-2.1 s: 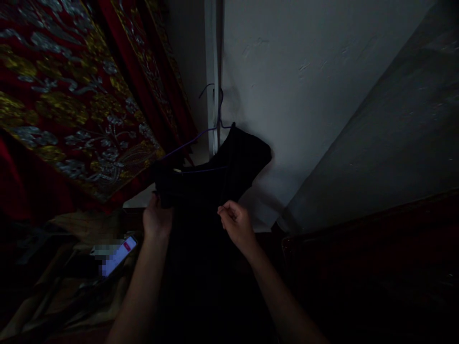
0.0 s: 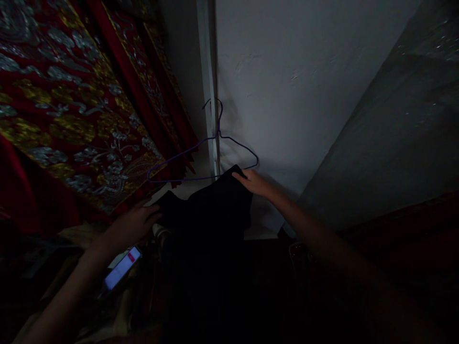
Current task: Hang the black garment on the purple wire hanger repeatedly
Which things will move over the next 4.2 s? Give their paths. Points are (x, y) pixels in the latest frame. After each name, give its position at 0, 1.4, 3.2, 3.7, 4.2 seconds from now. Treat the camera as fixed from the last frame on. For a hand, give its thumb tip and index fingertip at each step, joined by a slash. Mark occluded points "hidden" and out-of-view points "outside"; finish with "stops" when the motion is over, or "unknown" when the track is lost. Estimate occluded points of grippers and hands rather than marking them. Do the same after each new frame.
black garment: (208, 253) (214, 259) (227, 236) (227, 236) (244, 236)
purple wire hanger: (218, 138) (224, 137) (218, 137) (222, 134) (237, 120)
left hand: (162, 212)/(165, 212) (170, 169)/(164, 180) (187, 150)/(185, 163) (171, 171)/(176, 171) (186, 157)/(195, 154)
right hand: (233, 173)/(237, 181) (240, 186)/(247, 193) unknown

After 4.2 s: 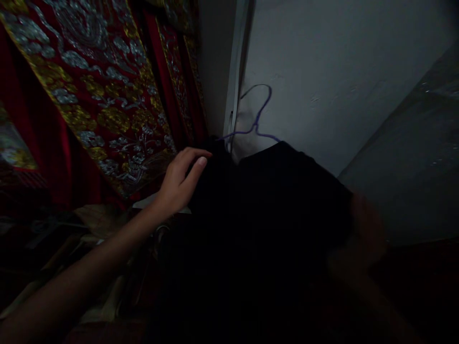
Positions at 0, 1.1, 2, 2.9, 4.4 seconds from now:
black garment: (247, 239) (222, 236) (223, 230) (229, 230) (226, 236)
purple wire hanger: (255, 131) (201, 138) (227, 143) stops
left hand: (205, 157)/(212, 156) (187, 168)/(189, 155) (222, 230)/(220, 230) (226, 250)/(232, 243) (230, 178)/(237, 171)
right hand: (333, 201)/(297, 182) (278, 134)/(267, 146) (284, 174)/(283, 176) (229, 246)/(230, 257) (239, 175)/(237, 184)

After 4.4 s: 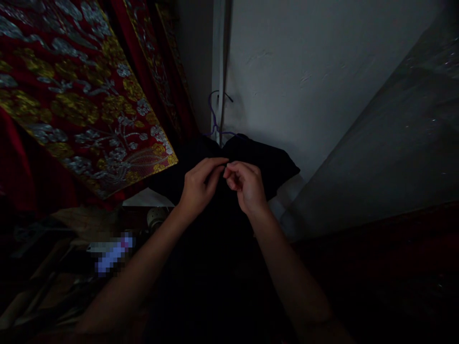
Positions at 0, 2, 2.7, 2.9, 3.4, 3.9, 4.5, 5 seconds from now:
black garment: (219, 229) (214, 236) (214, 273) (213, 269) (227, 248) (217, 247) (202, 246) (208, 242)
left hand: (220, 169)/(227, 162) (181, 216)/(187, 218) (212, 231)/(216, 236) (207, 230)/(219, 236) (217, 236)/(221, 247) (215, 219)/(214, 207) (187, 216)/(186, 220) (168, 175)/(172, 175)
right hand: (229, 165)/(227, 174) (227, 235)/(231, 252) (227, 234)/(212, 233) (204, 287)/(199, 263) (243, 177)/(252, 181) (248, 174)/(251, 173) (235, 171)/(237, 178) (238, 173)/(250, 184)

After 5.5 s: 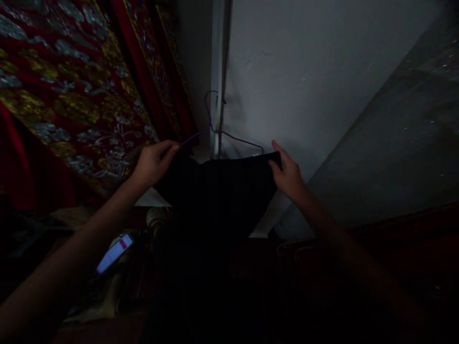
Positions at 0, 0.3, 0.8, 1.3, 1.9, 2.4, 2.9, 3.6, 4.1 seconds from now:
black garment: (212, 234) (211, 233) (219, 231) (215, 227) (195, 249) (203, 251) (216, 216) (216, 219) (216, 225)
purple wire hanger: (212, 132) (213, 134) (212, 134) (213, 130) (168, 160) (203, 196) (236, 120) (218, 120) (223, 135)
left hand: (180, 149)/(182, 150) (175, 147)/(175, 151) (181, 137)/(184, 136) (172, 146)/(171, 152) (189, 154)/(187, 166) (234, 195)/(247, 184) unknown
right hand: (266, 164)/(265, 148) (263, 160)/(266, 167) unknown

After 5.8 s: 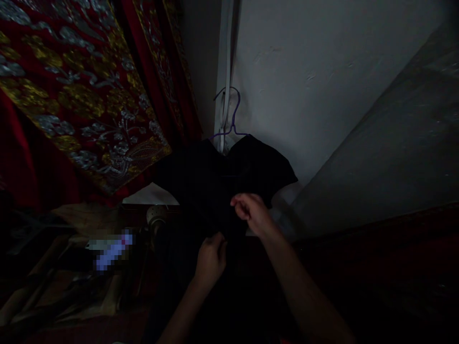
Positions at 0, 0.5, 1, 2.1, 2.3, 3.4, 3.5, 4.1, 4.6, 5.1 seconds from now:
black garment: (219, 220) (223, 224) (223, 226) (206, 234) (210, 239) (232, 250) (231, 241) (216, 244) (215, 243) (211, 240)
purple wire hanger: (233, 131) (233, 131) (233, 131) (233, 131) (233, 131) (233, 131) (233, 131) (233, 131) (250, 124) (246, 129)
left hand: (223, 243)/(227, 247) (221, 193)/(223, 177) (227, 162)/(228, 165) unknown
right hand: (236, 195)/(233, 205) (235, 175)/(228, 185) (235, 182)/(233, 193) (224, 243)/(220, 255) (231, 235)/(233, 249) (268, 181)/(257, 177) (265, 161)/(256, 154) (259, 169)/(263, 177) (263, 176)/(265, 186) (255, 180)/(262, 191)

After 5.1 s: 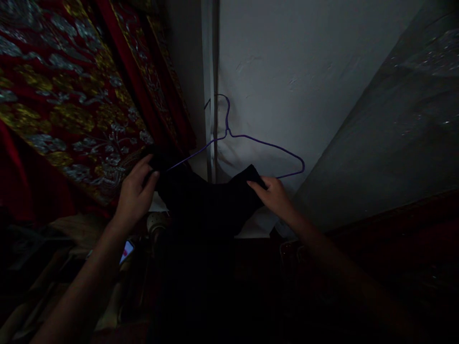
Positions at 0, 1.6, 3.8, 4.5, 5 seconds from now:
black garment: (204, 244) (216, 231) (196, 242) (222, 227) (220, 227)
purple wire hanger: (227, 135) (219, 136) (154, 160) (193, 145) (214, 137)
left hand: (160, 172)/(159, 177) (159, 158)/(163, 158) (149, 168)/(145, 157) (215, 223)/(220, 206) (214, 238)/(210, 233)

